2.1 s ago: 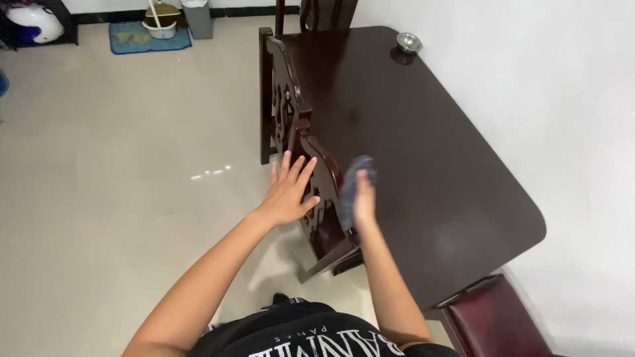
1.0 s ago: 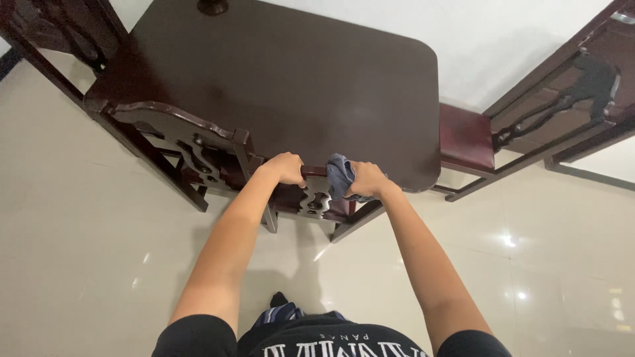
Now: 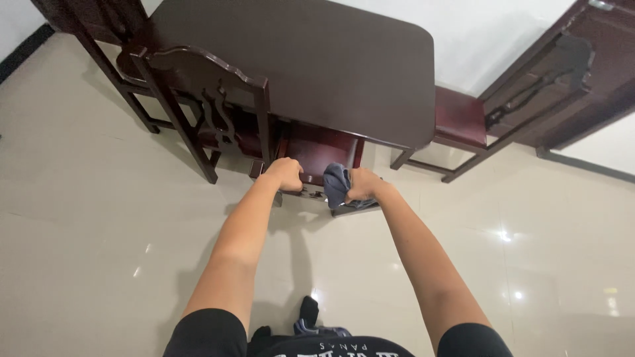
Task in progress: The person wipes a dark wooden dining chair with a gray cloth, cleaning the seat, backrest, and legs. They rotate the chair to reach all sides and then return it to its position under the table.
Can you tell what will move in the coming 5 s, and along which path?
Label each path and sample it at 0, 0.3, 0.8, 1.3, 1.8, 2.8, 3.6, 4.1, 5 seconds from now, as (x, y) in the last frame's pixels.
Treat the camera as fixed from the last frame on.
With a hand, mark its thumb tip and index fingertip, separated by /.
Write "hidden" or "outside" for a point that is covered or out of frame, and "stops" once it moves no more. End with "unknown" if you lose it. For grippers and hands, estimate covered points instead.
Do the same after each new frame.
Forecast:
gray cloth: (337, 185) (331, 203) (329, 228) (330, 234) (340, 213) (352, 228) (350, 225) (313, 214) (323, 207)
dark wooden dining chair: (314, 184) (306, 203) (296, 244) (297, 253) (310, 237) (293, 215) (294, 215) (291, 199) (284, 193)
dark red seat cushion: (317, 154) (316, 160) (308, 187) (313, 193) (310, 183) (307, 203) stops
left hand: (294, 184)/(301, 174) (285, 203)/(292, 197) (280, 234)/(287, 216) (278, 239)/(284, 228) (290, 230)/(292, 213) (300, 244)/(315, 220) (304, 233)/(320, 224) (294, 214)/(310, 222) (266, 195)/(290, 180)
right hand: (349, 202)/(352, 187) (343, 223)/(345, 206) (340, 253)/(343, 232) (338, 259)/(343, 236) (350, 241)/(350, 218) (358, 227)/(359, 217) (357, 237)/(362, 217) (299, 234)/(314, 222) (309, 222)/(327, 209)

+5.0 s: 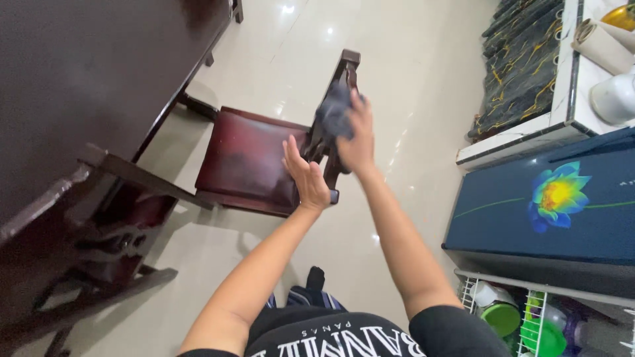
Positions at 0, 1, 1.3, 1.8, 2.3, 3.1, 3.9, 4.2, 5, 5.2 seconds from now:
gray cloth: (335, 112) (354, 196) (357, 133) (355, 191) (354, 66) (346, 39) (357, 46) (365, 46) outside outside
dark wooden dining chair: (298, 154) (314, 155) (316, 158) (316, 152) (313, 144) (325, 142) (327, 138) (328, 134) (267, 107) (263, 100)
left hand: (316, 164)/(292, 139) (331, 163)/(312, 135) (333, 161)/(316, 135) (333, 156)/(316, 133) (344, 158)/(328, 133) (357, 161)/(345, 134) (334, 184)/(332, 178) (331, 184)/(329, 176) (179, 146)/(196, 138) (164, 139)/(182, 132)
right hand: (344, 131)/(341, 107) (351, 199)/(353, 185) (363, 136)/(370, 124) (355, 196)/(355, 180) (367, 73)/(368, 54) (356, 37)/(351, 22) (355, 29)/(338, 52) (364, 26)/(347, 48) outside outside

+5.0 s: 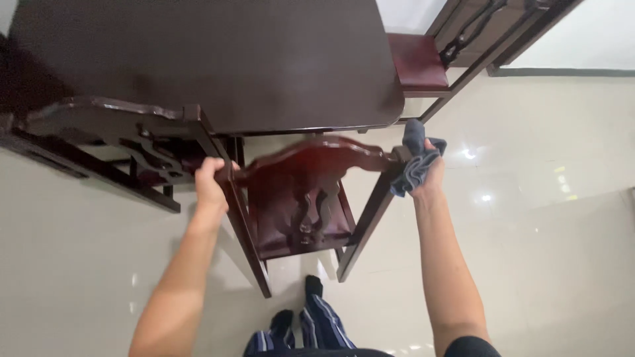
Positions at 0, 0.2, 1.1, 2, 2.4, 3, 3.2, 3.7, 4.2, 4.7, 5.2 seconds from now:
gray cloth: (417, 159) (415, 146) (431, 195) (437, 288) (425, 266) (421, 201) (406, 188) (364, 180) (325, 239) (316, 242) (293, 187)
dark wooden dining chair: (308, 203) (311, 198) (314, 238) (319, 285) stops
dark red seat cushion: (296, 213) (299, 210) (300, 227) (302, 227) (299, 237) stops
left hand: (217, 162)/(234, 169) (216, 149)/(233, 157) (221, 212)/(239, 218) (227, 312)/(239, 310) (227, 322)/(226, 320) (361, 215)/(344, 211) (361, 191)/(346, 190) (309, 232)/(302, 242) (325, 283)/(314, 282) (323, 247)/(309, 262) (323, 240)/(306, 261)
right hand: (428, 144)/(412, 139) (426, 131)/(408, 127) (414, 197)/(425, 186) (429, 291)/(436, 273) (422, 271)/(420, 257) (422, 200)/(418, 172) (408, 184)/(400, 164) (366, 170)/(355, 173) (331, 242)/(311, 234) (320, 230)/(312, 232) (303, 174)/(297, 175)

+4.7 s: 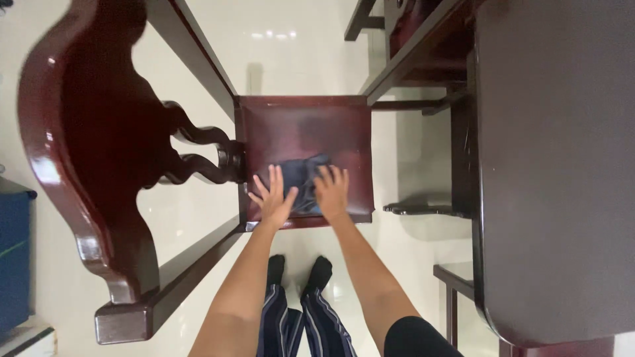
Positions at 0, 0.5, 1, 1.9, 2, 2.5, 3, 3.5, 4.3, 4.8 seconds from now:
gray cloth: (302, 180) (380, 155) (325, 120) (290, 125) (288, 114) (317, 119) (285, 191) (367, 187) (398, 211) (422, 255)
dark red seat cushion: (306, 157) (306, 157) (306, 157) (306, 157) (306, 157) (306, 157) (306, 157) (307, 157) (325, 175) (360, 181)
left hand: (293, 188)/(276, 168) (303, 190)/(278, 164) (308, 195)/(271, 170) (305, 197)/(270, 173) (305, 196)/(269, 173) (303, 198)/(268, 174) (280, 221)/(263, 208) (267, 185)/(244, 188) (255, 193)/(253, 206) (276, 183)/(244, 185)
right hand: (317, 189)/(315, 176) (399, 170)/(398, 161) (328, 139)/(338, 125) (269, 136)/(270, 120) (283, 110)/(290, 101) (303, 119)/(313, 107) (280, 223)/(280, 211) (369, 181)/(377, 176) (407, 204)/(403, 202) (438, 249)/(415, 230)

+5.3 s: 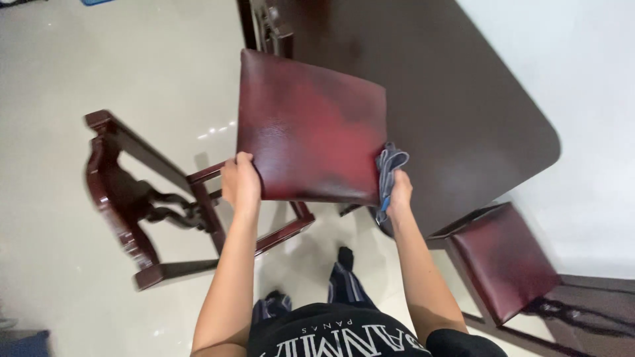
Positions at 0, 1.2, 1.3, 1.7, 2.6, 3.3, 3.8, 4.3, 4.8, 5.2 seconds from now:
gray cloth: (388, 177) (469, 149) (474, 148) (508, 122) (307, 183) (181, 195) (70, 153) (89, 170) (139, 139) (233, 99)
dark wooden dining chair: (189, 210) (189, 210) (189, 210) (189, 210) (189, 210) (197, 202) (208, 206) (224, 208) (235, 203) (264, 186)
dark red seat cushion: (312, 131) (413, 123) (415, 122) (413, 125) (402, 123) stops
left hand: (246, 152)/(242, 160) (358, 128)/(355, 136) (358, 126)/(354, 136) (354, 129)/(346, 127) (150, 190)/(130, 170) (92, 199)/(84, 173) (47, 154)/(31, 126) (115, 130)/(122, 131) (134, 122)/(143, 96) (206, 95)/(221, 63)
right hand: (398, 170)/(389, 168) (478, 145)/(480, 149) (483, 145)/(487, 149) (513, 118)/(519, 120) (324, 174)/(321, 165) (202, 174)/(172, 169) (69, 168)/(91, 144) (78, 204)/(106, 172) (118, 167)/(156, 145) (216, 118)/(238, 111)

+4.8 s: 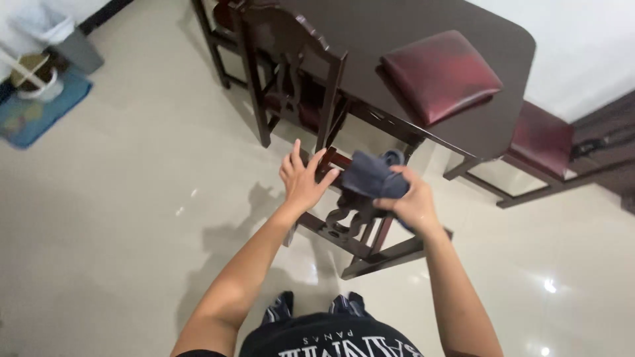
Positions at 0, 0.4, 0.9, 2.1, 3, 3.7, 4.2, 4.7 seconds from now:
gray cloth: (374, 176) (424, 104) (459, 28) (473, 3) (433, 6) (441, 5) outside (407, 8)
dark wooden dining chair: (355, 213) (368, 186) (386, 148) (397, 139) (397, 147) (394, 142) (400, 146) (405, 145)
left hand: (336, 173)/(325, 150) (370, 121)/(364, 91) (395, 62)/(392, 30) (400, 28)/(411, 3) (387, 6)/(394, 16) (386, 4)/(394, 16) (380, 5)/(392, 17) outside/(393, 14)
right hand: (376, 204)/(390, 172) (411, 127)/(440, 108) (449, 50)/(473, 34) (462, 20)/(484, 6) (419, 6)/(430, 8) (438, 8)/(453, 8) (399, 5)/outside (395, 2)/outside

